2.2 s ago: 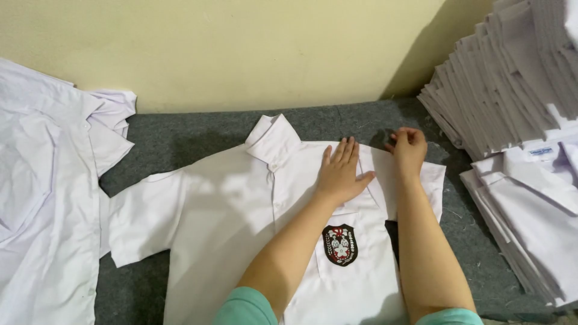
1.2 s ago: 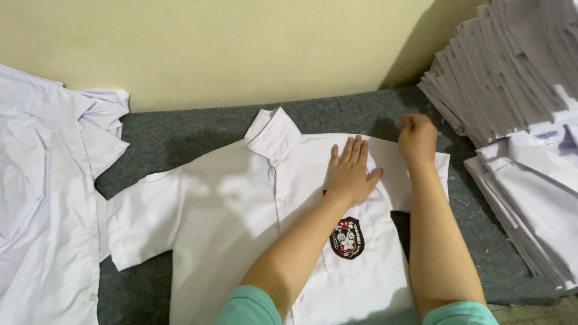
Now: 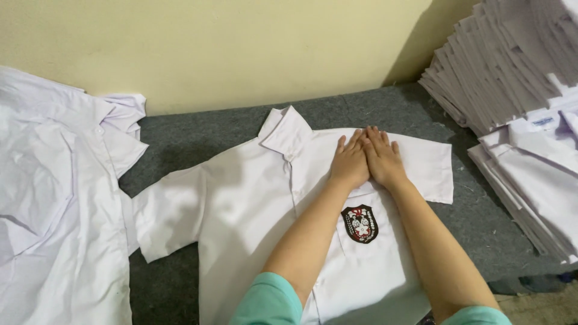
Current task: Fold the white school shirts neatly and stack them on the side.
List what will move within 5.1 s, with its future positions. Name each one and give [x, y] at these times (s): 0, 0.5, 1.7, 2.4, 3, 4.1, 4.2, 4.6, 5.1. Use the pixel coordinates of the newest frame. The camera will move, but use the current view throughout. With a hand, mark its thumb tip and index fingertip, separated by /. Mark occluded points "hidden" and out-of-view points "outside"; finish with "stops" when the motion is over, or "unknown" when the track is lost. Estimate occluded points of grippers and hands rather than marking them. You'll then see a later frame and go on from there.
left hand: [365, 159]/[371, 135] [354, 165]/[351, 149] [153, 180]/[150, 180] [140, 181]/[134, 176] [214, 191]/[200, 193] [202, 192]/[197, 179] [205, 194]/[196, 175] [212, 197]/[197, 174] [211, 191]/[200, 173]
right hand: [365, 138]/[369, 129] [359, 144]/[367, 132] [261, 148]/[258, 140] [211, 172]/[205, 161] [221, 164]/[215, 160] [205, 188]/[201, 183] [208, 188]/[204, 185] [208, 178]/[206, 179] [224, 165]/[228, 151]

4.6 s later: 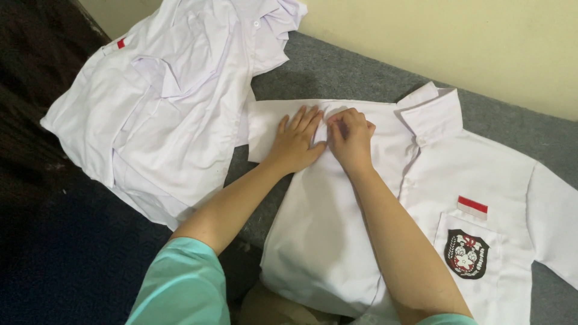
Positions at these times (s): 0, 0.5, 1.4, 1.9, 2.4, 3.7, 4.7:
left hand: [325, 144]/[321, 115] [325, 138]/[322, 116] [374, 128]/[372, 114] [422, 128]/[412, 118] [417, 107]/[412, 103] [421, 109]/[415, 112] [423, 117]/[414, 111]
right hand: [331, 124]/[329, 125] [353, 121]/[362, 108] [427, 131]/[428, 116] [438, 144]/[434, 135] [455, 148]/[470, 125] [462, 135]/[461, 141] [458, 139]/[456, 143]

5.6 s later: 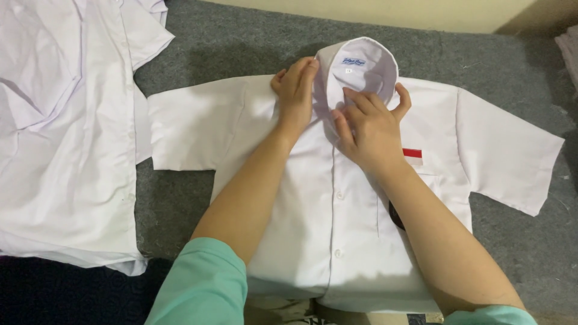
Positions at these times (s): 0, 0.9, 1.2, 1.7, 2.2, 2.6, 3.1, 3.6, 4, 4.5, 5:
left hand: [311, 64]/[322, 71] [333, 83]/[325, 43] [317, 77]/[320, 48] [307, 80]/[321, 45] [310, 77]/[325, 50] [320, 69]/[328, 73] [347, 72]/[328, 47] [369, 92]/[365, 89] [379, 85]/[370, 79] [386, 106]/[378, 88] [374, 82]/[371, 75]
right hand: [337, 112]/[342, 115] [344, 106]/[353, 112] [338, 112]/[352, 114] [339, 115]/[352, 115] [343, 111]/[354, 117] [388, 90]/[403, 58] [388, 82]/[386, 99] [384, 82]/[408, 81] [382, 86]/[384, 93] [390, 85]/[381, 87] [383, 83]/[382, 76]

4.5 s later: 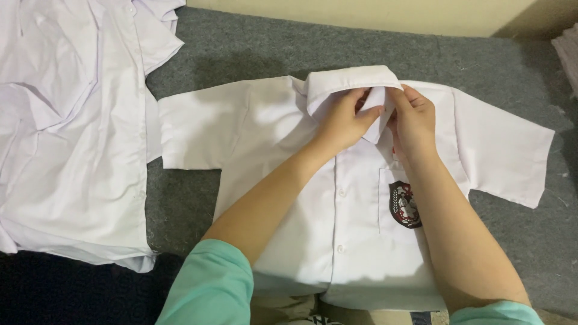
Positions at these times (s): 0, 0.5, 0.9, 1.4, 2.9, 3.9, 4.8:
left hand: [386, 107]/[378, 90] [373, 85]/[371, 77] [376, 81]/[371, 72] [362, 75]/[357, 81] [344, 71]/[324, 32] [337, 69]/[328, 66] [330, 61]/[337, 67]
right hand: [389, 87]/[380, 89] [382, 85]/[380, 78] [377, 85]/[379, 78] [372, 88]/[369, 90] [361, 96]/[374, 94] [393, 78]/[395, 86] [410, 76]/[411, 75]

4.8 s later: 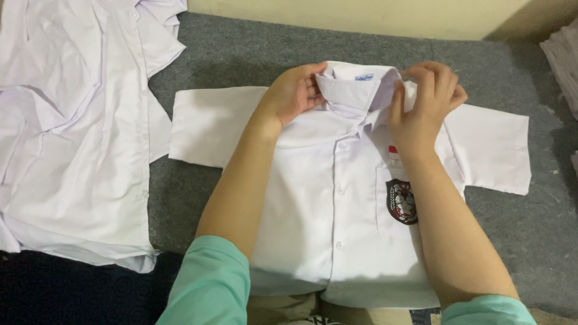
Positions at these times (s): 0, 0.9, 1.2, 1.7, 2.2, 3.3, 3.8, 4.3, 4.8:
left hand: [326, 64]/[333, 71] [325, 61]/[334, 65] [315, 67]/[299, 75] [356, 78]/[335, 52] [343, 96]/[355, 69] [352, 83]/[357, 77] [364, 94]/[366, 84] [343, 79]/[341, 75] [342, 93]/[346, 103]
right hand: [404, 78]/[404, 78] [332, 124]/[330, 128] [332, 137]/[329, 128] [381, 87]/[389, 91] [409, 83]/[408, 86] [386, 82]/[386, 85] [378, 90]/[379, 91] [360, 101]/[370, 107] [342, 119]/[350, 121]

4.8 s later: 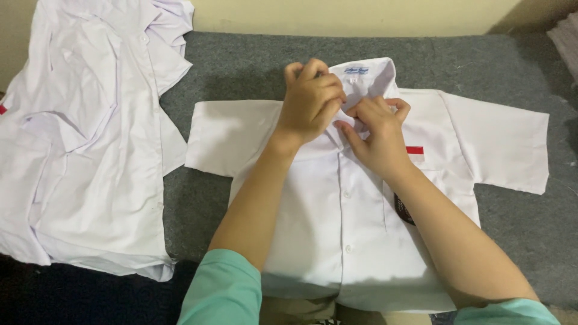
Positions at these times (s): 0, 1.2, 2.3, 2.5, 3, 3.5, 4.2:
left hand: [337, 97]/[341, 106] [295, 96]/[298, 96] [407, 82]/[380, 89] [380, 77]/[377, 76] [374, 103]/[371, 111] [382, 108]/[377, 113] [389, 106]/[378, 118]
right hand: [339, 121]/[347, 123] [410, 92]/[415, 89] [400, 97]/[400, 98] [400, 92]/[398, 95] [380, 94]/[383, 91] [392, 91]/[387, 94] [399, 88]/[386, 95]

